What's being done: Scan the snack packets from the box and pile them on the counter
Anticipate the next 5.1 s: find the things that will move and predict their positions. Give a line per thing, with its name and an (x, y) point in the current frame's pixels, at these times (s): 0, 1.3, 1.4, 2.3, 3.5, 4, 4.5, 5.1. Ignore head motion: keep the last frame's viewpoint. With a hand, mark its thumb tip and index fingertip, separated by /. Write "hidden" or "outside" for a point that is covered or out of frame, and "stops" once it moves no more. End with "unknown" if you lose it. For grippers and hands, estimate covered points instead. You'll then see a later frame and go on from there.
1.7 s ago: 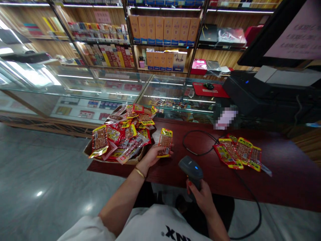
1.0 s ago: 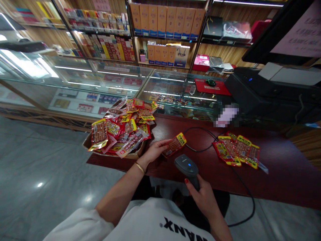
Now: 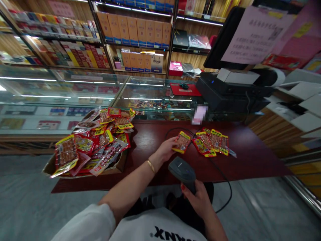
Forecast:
dark gray barcode scanner: (183, 173) (177, 172) (176, 171) (175, 172) (180, 172) (174, 171) (179, 172) (177, 173)
yellow-edged snack packet: (183, 142) (207, 142) (207, 142) (207, 142) hidden hidden hidden hidden
long silver and red snack packet: (108, 157) (112, 152) (124, 155) (149, 158) (197, 144) stops
yellow-edged snack packet: hidden hidden hidden hidden hidden hidden (136, 153) (136, 165)
left hand: (178, 143)/(179, 138) (114, 162)/(108, 143) (127, 165)/(124, 143) (149, 166)/(150, 152) (131, 146)/(133, 139) (105, 146)/(106, 139) (132, 144)/(134, 143) (140, 148)/(147, 151)
right hand: (181, 184)/(181, 187) (174, 184)/(176, 189) (173, 185)/(175, 189) (174, 184)/(176, 189) (177, 185)/(178, 189) (171, 184)/(173, 187) (175, 185)/(177, 190) (174, 186)/(176, 189)

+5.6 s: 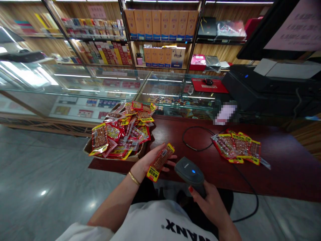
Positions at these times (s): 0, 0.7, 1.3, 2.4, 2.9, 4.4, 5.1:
dark gray barcode scanner: (191, 174) (198, 175) (214, 181) (198, 172) (195, 175) (203, 174) (210, 178)
yellow-edged snack packet: (161, 161) (171, 155) (235, 144) (235, 144) (235, 144) (235, 144) hidden
small clear snack packet: hidden hidden hidden (127, 139) (160, 161) (175, 152) (238, 146)
left hand: (166, 144)/(175, 152) (173, 150)/(179, 148) (200, 144)/(201, 139) (127, 135)/(129, 133) (164, 159)/(170, 150) (180, 150)/(180, 146) (177, 144)/(181, 138)
right hand: (190, 187)/(190, 189) (198, 188)/(197, 191) (207, 194)/(206, 201) (194, 185)/(194, 191) (192, 188)/(193, 191) (203, 187)/(200, 187) (205, 190)/(204, 196)

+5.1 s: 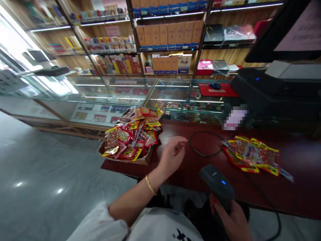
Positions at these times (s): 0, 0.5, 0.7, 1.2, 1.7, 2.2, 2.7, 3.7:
dark gray barcode scanner: (218, 184) (197, 173) (203, 175) (203, 176) (193, 178) (190, 179) (195, 178) (202, 179)
slim clear and brown snack packet: (137, 135) (137, 135) (137, 131) (161, 143) (169, 153) (169, 151) (174, 152) (185, 151)
left hand: (182, 147)/(187, 142) (135, 141)/(134, 138) (133, 137)/(135, 136) (159, 141)/(165, 147) (168, 150)/(170, 144) (167, 147)/(172, 147) (174, 149)/(178, 148) (182, 150)/(186, 149)
right hand: (212, 196)/(212, 204) (193, 186)/(195, 193) (197, 189)/(199, 197) (198, 189)/(199, 196) (192, 191)/(192, 190) (190, 191)/(192, 196) (197, 191)/(194, 189) (202, 191)/(200, 189)

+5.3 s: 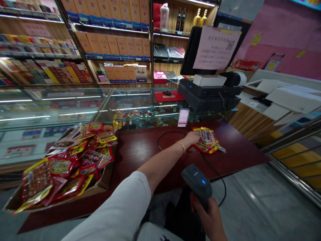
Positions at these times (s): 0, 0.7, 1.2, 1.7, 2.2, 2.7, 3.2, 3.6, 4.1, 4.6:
dark gray barcode scanner: (198, 183) (162, 169) (166, 170) (168, 170) (168, 168) (176, 163) (167, 165) (167, 168) (170, 170) (195, 177)
small red snack packet: hidden (68, 192) (65, 191) (139, 162) (148, 146) (148, 147) (147, 143) (147, 144) (148, 145) (199, 137)
right hand: (192, 195)/(192, 204) (158, 181)/(159, 185) (162, 181)/(161, 179) (163, 181)/(162, 179) (163, 177)/(162, 180) (171, 174)/(172, 178) (163, 174)/(164, 175) (162, 178)/(166, 186) (166, 182)/(169, 187) (187, 185)/(188, 195)

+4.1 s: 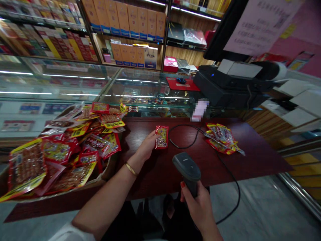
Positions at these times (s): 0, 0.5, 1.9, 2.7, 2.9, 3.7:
dark gray barcode scanner: (187, 169) (218, 181) (193, 183) (181, 186) (173, 190) (180, 195)
small red snack packet: (161, 137) (224, 134) (214, 141) stops
yellow-edged snack packet: (74, 177) (74, 177) (138, 178) (138, 175) stops
left hand: (164, 137)/(165, 132) (219, 133)/(219, 132) (134, 165)/(140, 160) (142, 154)/(151, 155) (143, 152)/(155, 155) (147, 154)/(158, 158)
right hand: (183, 183)/(184, 189) (210, 191)/(207, 201) (184, 198)/(185, 206) (178, 205)/(180, 210) (171, 210)/(174, 214) (178, 214)/(182, 224)

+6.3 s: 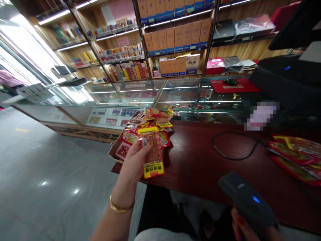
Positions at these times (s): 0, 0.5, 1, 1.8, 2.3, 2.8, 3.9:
dark gray barcode scanner: hidden (231, 206) (228, 208) outside outside outside (240, 192)
yellow-edged snack packet: (152, 152) (186, 175) (185, 175) (291, 158) outside outside outside
left hand: (151, 145)/(150, 138) (190, 179)/(200, 166) (189, 181)/(196, 163) (289, 157)/(285, 143) outside outside (140, 146)/(130, 133)

